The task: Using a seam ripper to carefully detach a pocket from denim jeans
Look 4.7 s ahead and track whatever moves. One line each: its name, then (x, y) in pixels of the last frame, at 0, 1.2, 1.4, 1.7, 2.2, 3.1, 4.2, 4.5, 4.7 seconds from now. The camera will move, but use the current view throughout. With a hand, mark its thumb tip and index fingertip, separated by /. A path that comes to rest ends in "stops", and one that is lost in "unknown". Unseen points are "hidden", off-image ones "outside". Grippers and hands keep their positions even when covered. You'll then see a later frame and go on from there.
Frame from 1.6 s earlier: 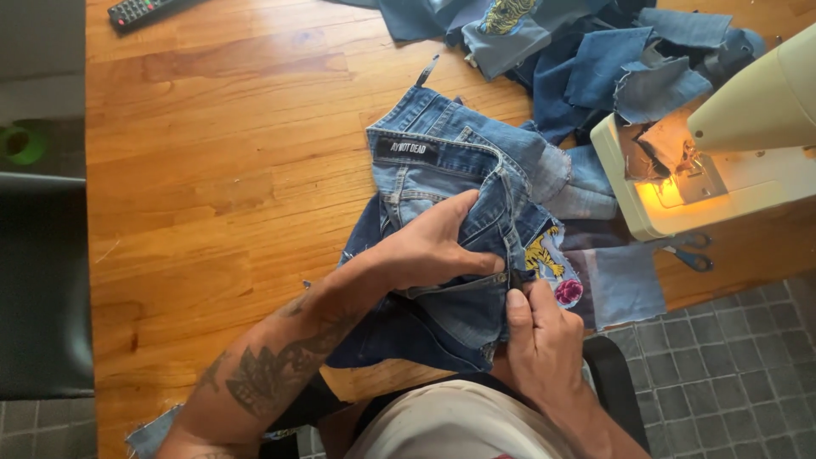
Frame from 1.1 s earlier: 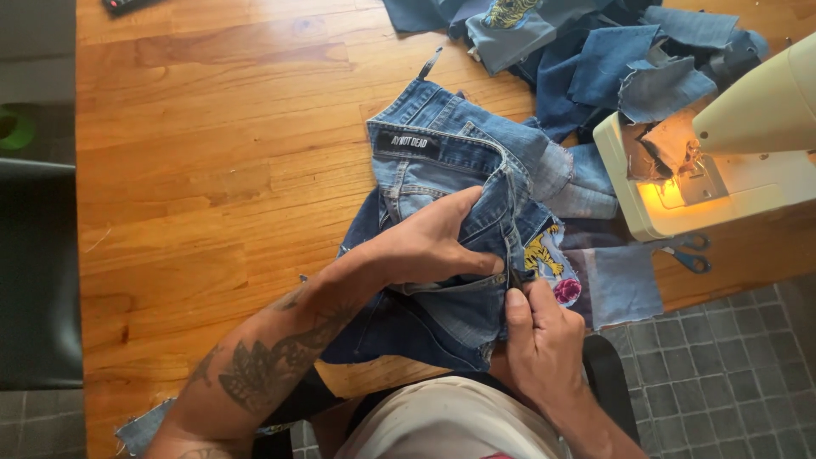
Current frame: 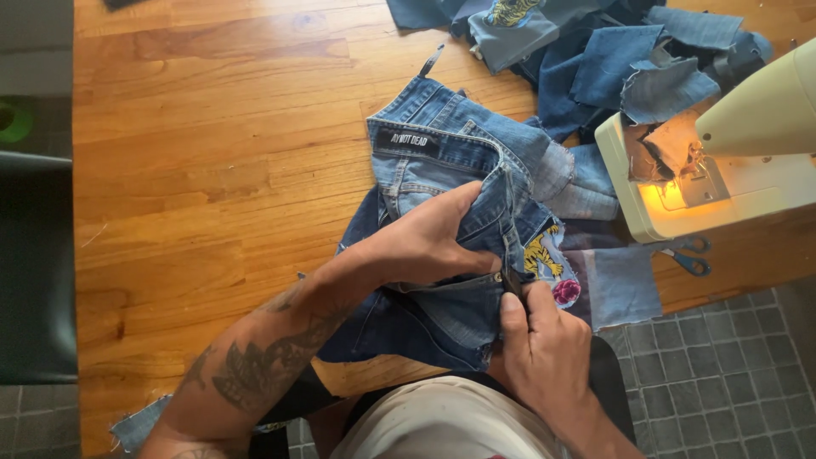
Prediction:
blue denim jeans with black waistband label: (449, 226) (450, 226) (450, 225) (456, 226) (432, 223) (459, 228) (447, 227) stops
small purple-handled thread snips (seam ripper): (515, 286) (514, 285) (512, 283) (490, 354) (499, 307) (488, 309) (520, 265) stops
left hand: (497, 263)/(506, 223) (496, 266)/(509, 223) (496, 266)/(510, 229) (433, 255)/(448, 235) (370, 252)/(401, 228) (482, 250)/(480, 213) (491, 248)/(500, 206) stops
right hand: (510, 302)/(522, 308) (511, 299)/(520, 312) (511, 297)/(518, 317) (460, 361)/(494, 353) (487, 313)/(516, 332) (465, 324)/(491, 289) (511, 279)/(524, 286) (512, 274)/(526, 283) (515, 274)/(528, 293)

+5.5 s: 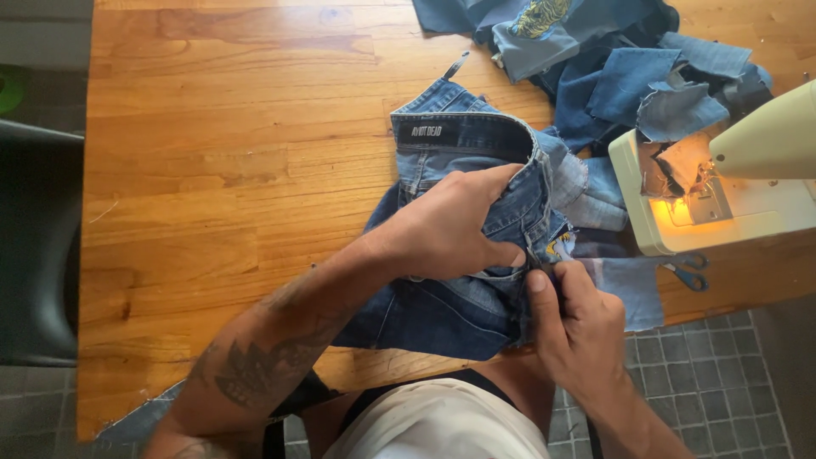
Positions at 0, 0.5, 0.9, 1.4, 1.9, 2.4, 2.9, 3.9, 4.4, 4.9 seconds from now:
left hand: (519, 256)/(531, 207) (518, 259)/(538, 205) (526, 256)/(527, 212) (524, 257)/(525, 216) (521, 253)/(507, 219) (516, 251)/(518, 213) (516, 252)/(517, 209) (524, 248)/(535, 198) (520, 247)/(530, 205) (519, 245)/(529, 204)
right hand: (540, 279)/(552, 300) (539, 281)/(554, 302) (544, 283)/(555, 302) (543, 279)/(554, 298) (542, 278)/(551, 298) (536, 274)/(544, 297) (536, 270)/(546, 297) (537, 277)/(553, 300) (540, 272)/(539, 306) (538, 270)/(534, 307)

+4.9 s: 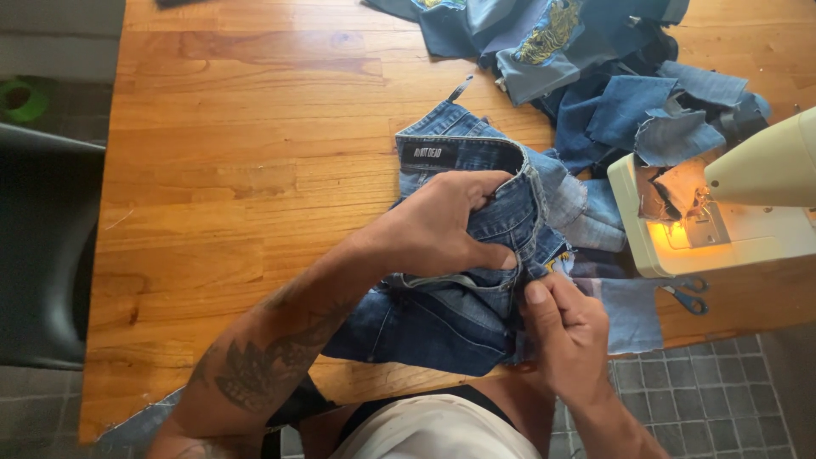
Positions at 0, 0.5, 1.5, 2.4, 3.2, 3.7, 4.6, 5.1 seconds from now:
small purple-handled thread snips (seam ripper): (535, 278) (531, 280) (525, 279) (525, 277) (563, 300) (567, 263) (589, 268) (534, 279)
left hand: (516, 262)/(527, 223) (516, 261)/(523, 226) (505, 262)/(511, 231) (503, 259)/(495, 233) (509, 253)/(506, 238) (506, 259)/(501, 243) (518, 251)/(518, 242) (517, 255)/(521, 246)
right hand: (535, 287)/(531, 323) (534, 291)/(533, 323) (530, 285)/(528, 320) (532, 284)/(519, 317) (523, 289)/(554, 280) (537, 259)/(536, 250) (565, 257)/(557, 255) (543, 271)/(519, 305)

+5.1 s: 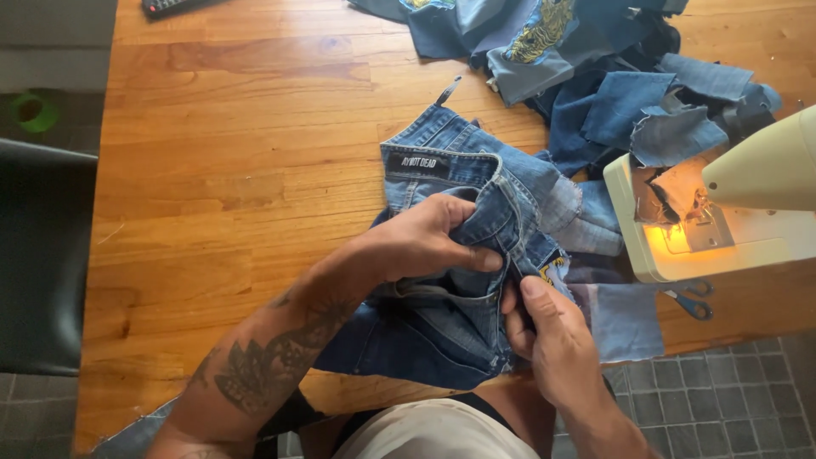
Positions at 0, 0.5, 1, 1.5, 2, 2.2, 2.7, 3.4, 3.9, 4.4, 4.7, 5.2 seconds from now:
small purple-handled thread snips (seam ripper): (522, 288) (516, 289) (514, 288) (520, 293) (521, 296) (521, 297) (523, 305) (520, 302) (517, 293) (520, 295) (518, 290) (518, 298)
left hand: (500, 265)/(506, 255) (503, 273)/(513, 260) (503, 279)/(507, 270) (500, 273)/(508, 264) (501, 281)/(512, 269) (501, 282)/(513, 269) (499, 282)/(514, 270) (496, 273)/(502, 262) (499, 270)/(505, 260) (499, 275)/(508, 262) (499, 278)/(510, 264) (494, 281)/(497, 271)
right hand: (530, 280)/(507, 314) (524, 275)/(508, 312) (527, 280)/(508, 315) (531, 291)/(519, 329) (529, 297)/(522, 334) (530, 297)/(523, 335) (530, 298)/(525, 336) (528, 300)/(519, 335) (526, 293)/(522, 328) (528, 292)/(521, 330) (525, 289)/(527, 327) (524, 294)/(519, 332)

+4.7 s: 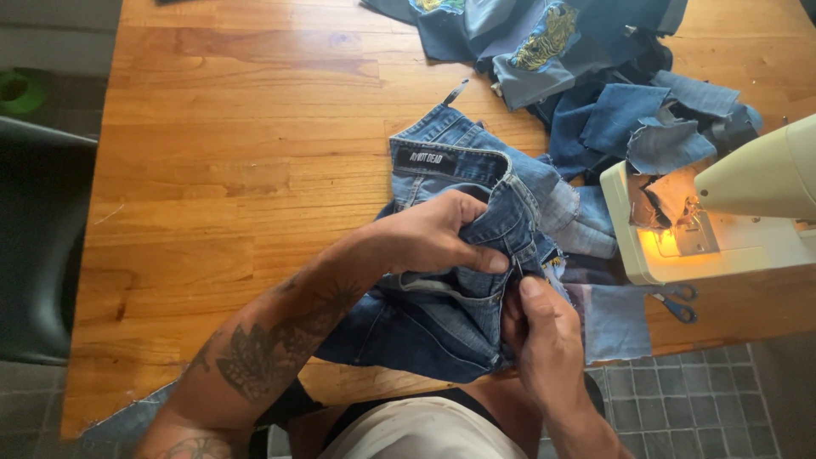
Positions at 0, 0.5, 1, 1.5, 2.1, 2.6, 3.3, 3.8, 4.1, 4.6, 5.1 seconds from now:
small purple-handled thread snips (seam ripper): (522, 283) (522, 290) (523, 280) (526, 293) (527, 296) (526, 295) (518, 297) (529, 289) (536, 290) (527, 290) (533, 296)
left hand: (506, 269)/(516, 258) (501, 272)/(503, 264) (507, 271)/(514, 265) (529, 280)/(462, 253) (520, 285)/(482, 275) (516, 286)/(504, 267) (512, 289)/(483, 271) (521, 280)/(507, 267) (528, 271)/(524, 266) (514, 275)/(507, 273) (536, 276)/(528, 275)

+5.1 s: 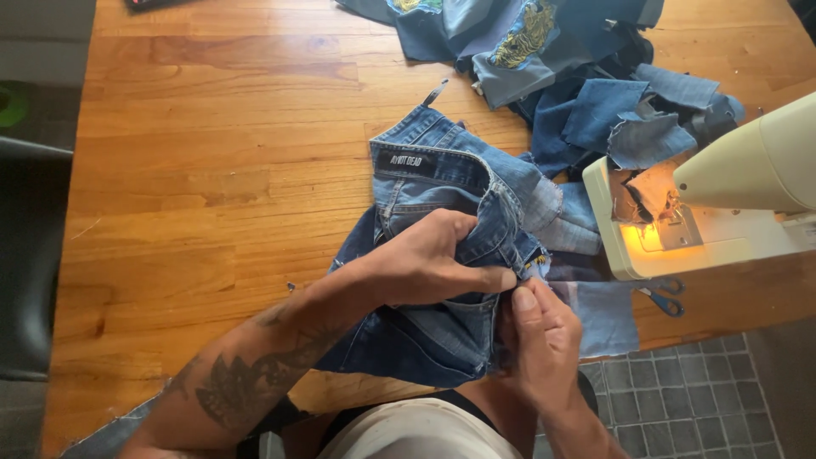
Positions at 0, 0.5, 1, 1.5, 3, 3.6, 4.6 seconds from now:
left hand: (513, 277)/(506, 275) (510, 288)/(458, 280) (498, 293)/(479, 285) (496, 298)/(477, 287) (485, 302)/(478, 288) (485, 303)/(464, 286) (484, 302)/(458, 280)
right hand: (521, 292)/(519, 325) (520, 299)/(523, 334) (518, 296)/(519, 344) (516, 295)/(520, 336) (510, 295)/(511, 333) (510, 295)/(509, 330) (508, 287)/(511, 324)

